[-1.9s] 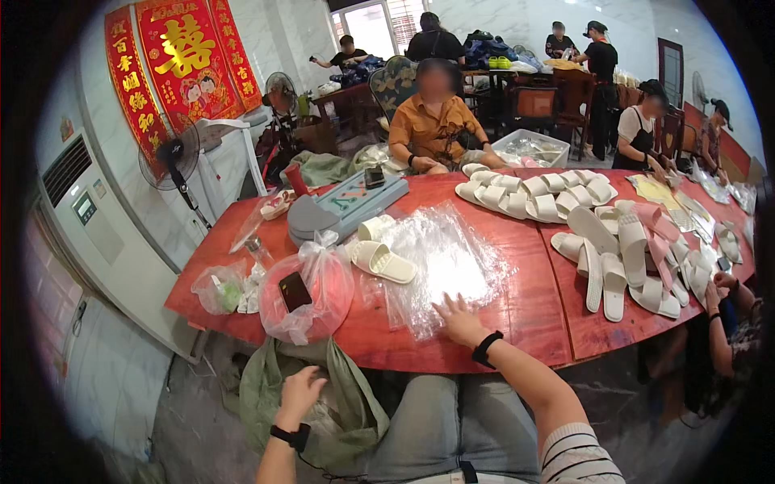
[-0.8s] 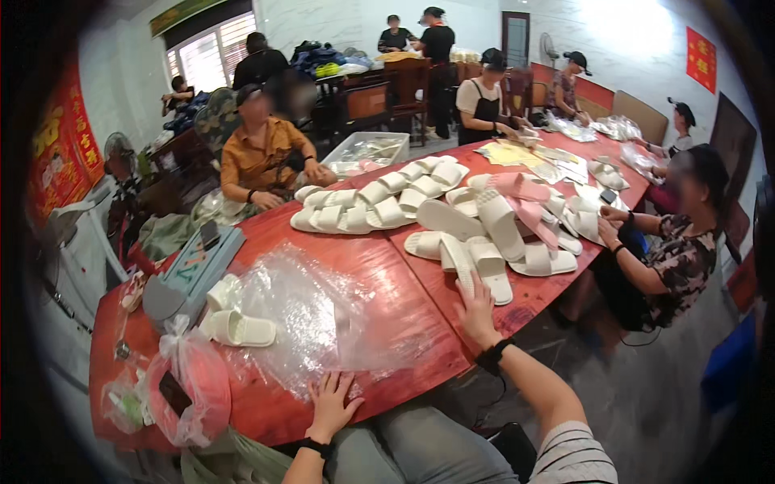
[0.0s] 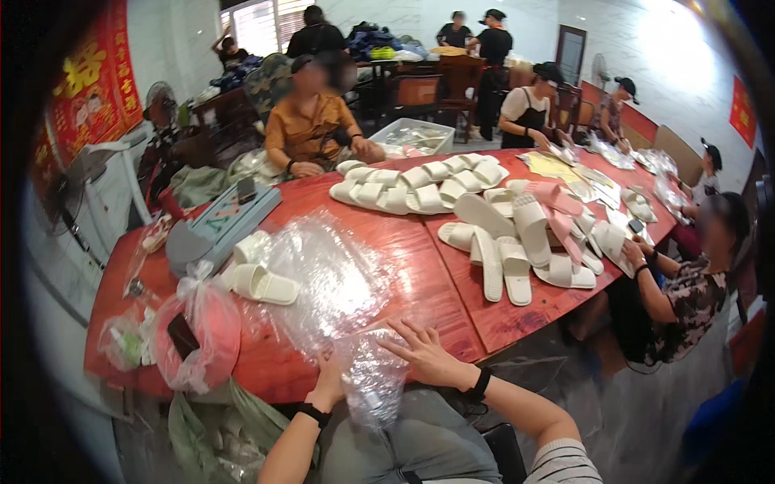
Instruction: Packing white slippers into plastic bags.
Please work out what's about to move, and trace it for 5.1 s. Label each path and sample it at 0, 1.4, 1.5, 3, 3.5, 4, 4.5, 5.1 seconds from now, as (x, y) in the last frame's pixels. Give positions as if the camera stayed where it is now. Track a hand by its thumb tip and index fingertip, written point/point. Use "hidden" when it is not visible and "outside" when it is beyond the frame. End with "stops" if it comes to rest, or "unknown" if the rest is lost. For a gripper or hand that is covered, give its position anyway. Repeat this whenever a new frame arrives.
clear plastic bag: (372, 378) (373, 448) (374, 449) (378, 353) (344, 366) (371, 358) (373, 356) (374, 352)
white slipper: (488, 263) (488, 263) (488, 263) (488, 263) (488, 263) (485, 258) (465, 291) (471, 279)
white slipper: (515, 269) (515, 269) (515, 269) (515, 269) (515, 269) (515, 269) (515, 269) (499, 265)
left hand: (366, 379)/(360, 354) (314, 402)/(328, 393) (312, 401)/(325, 392) (368, 419)/(368, 416) (343, 380)/(347, 356) (352, 363)/(341, 332) unknown
right hand: (411, 361)/(381, 338) (391, 388)/(353, 366) (392, 389)/(355, 367) (353, 294)/(353, 291) (330, 339)/(296, 327) (485, 284)/(495, 264) (487, 296)/(491, 277) (485, 277)/(483, 274)

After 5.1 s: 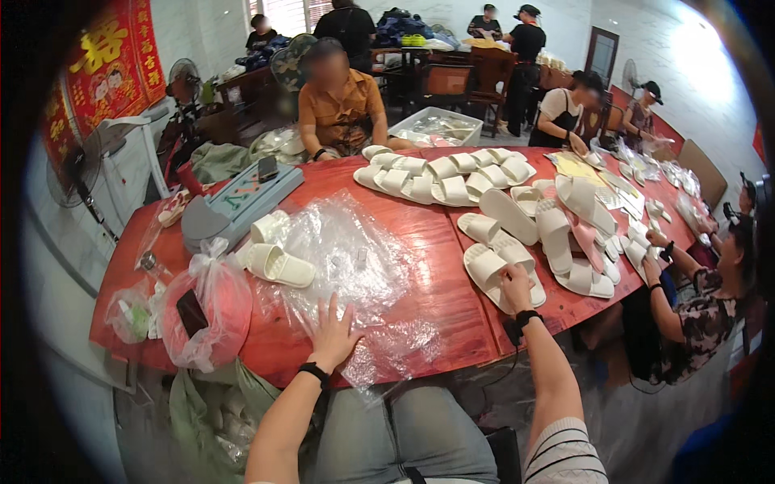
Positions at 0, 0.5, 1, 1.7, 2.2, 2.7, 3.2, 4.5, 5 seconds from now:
clear plastic bag: (385, 345) (385, 349) (386, 348) (341, 362) (383, 342) (400, 320) (396, 312) (415, 336) (388, 335)
white slipper: (489, 277) (471, 282) (437, 394) (402, 397) (383, 381) (395, 357) (373, 358) (393, 322) (363, 317)
white slipper: (519, 266) (494, 273) (457, 359) (431, 364) (427, 355) (441, 338) (426, 344) (435, 316) (403, 311)
left hand: (364, 334)/(353, 309) (385, 384)/(370, 336) (377, 372)/(372, 338) (378, 367)/(379, 357) (384, 381)/(392, 362) (369, 390)/(384, 350) (399, 371)/(415, 339) (379, 391)/(391, 350) (366, 399)/(354, 364)
right hand: (503, 276)/(501, 273) (488, 288)/(488, 278) (464, 390)/(453, 373) (422, 397)/(412, 380) (407, 395)/(406, 369) (418, 369)/(416, 349) (409, 376)/(400, 357) (407, 329)/(409, 312) (371, 341)/(374, 312)

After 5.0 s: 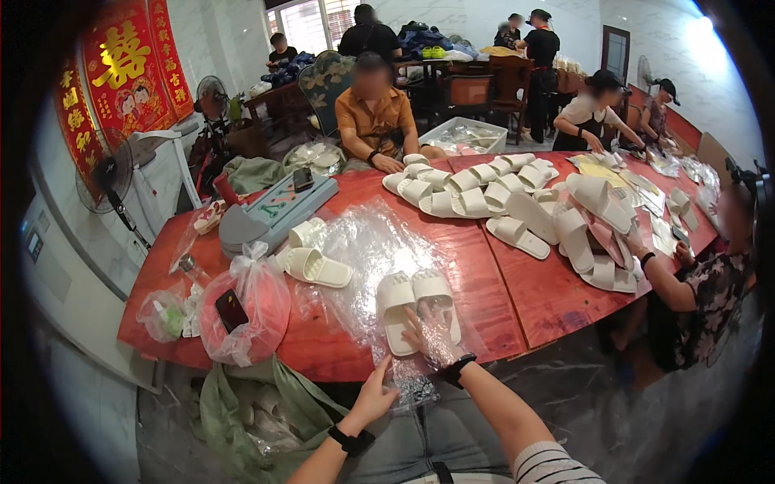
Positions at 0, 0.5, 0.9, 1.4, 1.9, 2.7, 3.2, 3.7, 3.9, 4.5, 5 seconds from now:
clear plastic bag: (421, 329) (424, 325) (424, 326) (425, 321) (422, 326) (307, 319) (267, 417) (261, 414) (266, 413) (285, 417) (264, 423)
white slipper: (398, 312) (400, 312) (400, 312) (405, 319) (404, 328) (294, 339) (255, 426) (260, 425) (270, 424) hidden hidden
white slipper: (436, 306) (438, 307) (438, 307) (446, 316) (442, 324) (313, 305) (275, 403) (269, 403) (278, 402) hidden hidden
left hand: (398, 390)/(389, 356) (402, 419)/(410, 365) (382, 407)/(391, 364) (379, 377)/(381, 374) (382, 364)/(380, 372) (330, 459)/(311, 447) (277, 446)/(278, 445) (212, 431)/(185, 428) (271, 428)/(247, 411) (280, 411)/(265, 389) (282, 392)/(280, 383)
right hand: (406, 336)/(409, 309) (488, 374)/(476, 357) (494, 358)/(470, 343) (474, 351)/(477, 350) (445, 377)/(421, 363) (341, 356)/(326, 342) (328, 434)/(303, 425) (338, 441)/(333, 434) (340, 445)/(329, 438) (342, 445)/(326, 442) (384, 387)/(371, 369)

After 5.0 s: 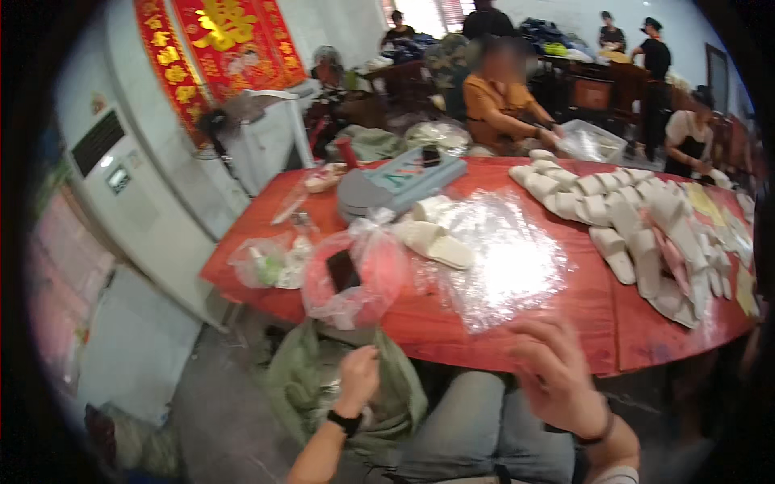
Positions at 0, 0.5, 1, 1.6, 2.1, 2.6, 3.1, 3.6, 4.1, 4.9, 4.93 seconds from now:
bundle of clear plastic bags: hidden hidden hidden hidden hidden hidden (698, 238) (669, 282) (659, 298) (549, 294) (547, 299)
left hand: (375, 361)/(377, 352) (465, 346)/(466, 323) (465, 356)/(463, 332) (489, 367)/(487, 329) (488, 367)/(488, 331) (491, 366)/(491, 330) (495, 364)/(489, 329) (494, 364)/(489, 328) (490, 357)/(490, 327) (488, 324)/(525, 333) (470, 322)/(509, 325)
right hand: (510, 378)/(509, 356) (528, 466)/(511, 431) (459, 433)/(466, 402) (632, 281)/(636, 261) (642, 251)/(652, 228) (625, 369)/(635, 344) (709, 316)/(736, 281) (684, 350)/(697, 324) (674, 343)/(674, 333) (517, 309)/(521, 290) (511, 320)/(514, 301)

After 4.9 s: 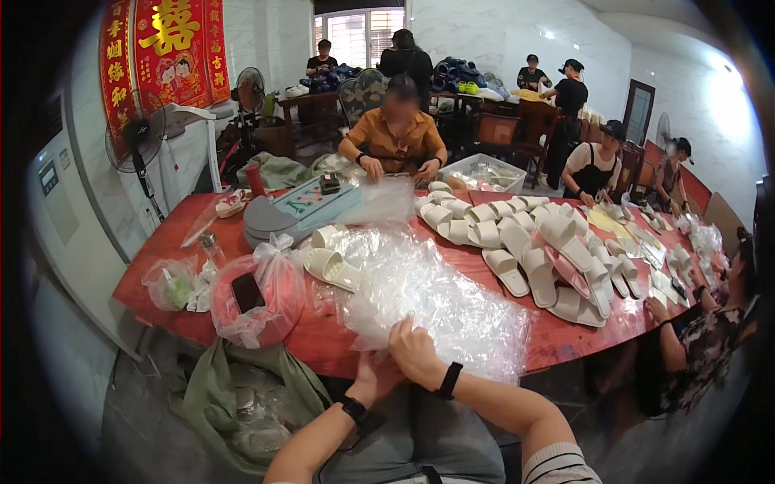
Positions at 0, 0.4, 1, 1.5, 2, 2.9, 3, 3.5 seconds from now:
bundle of clear plastic bags: (436, 312) (434, 337) (446, 330) (450, 337) (440, 349) stops
left hand: (366, 340)/(404, 341) (368, 342)/(353, 313) (342, 344)/(341, 327) (346, 345)/(344, 326) (348, 341)/(351, 329) (383, 368)/(389, 330) (371, 365)/(372, 326) (372, 344)/(364, 337)
right hand: (405, 335)/(407, 318) (391, 388)/(396, 374) (408, 368)/(413, 365) (400, 368)/(403, 323) (379, 366)/(387, 325) (399, 377)/(404, 339) (411, 381)/(413, 342) unknown

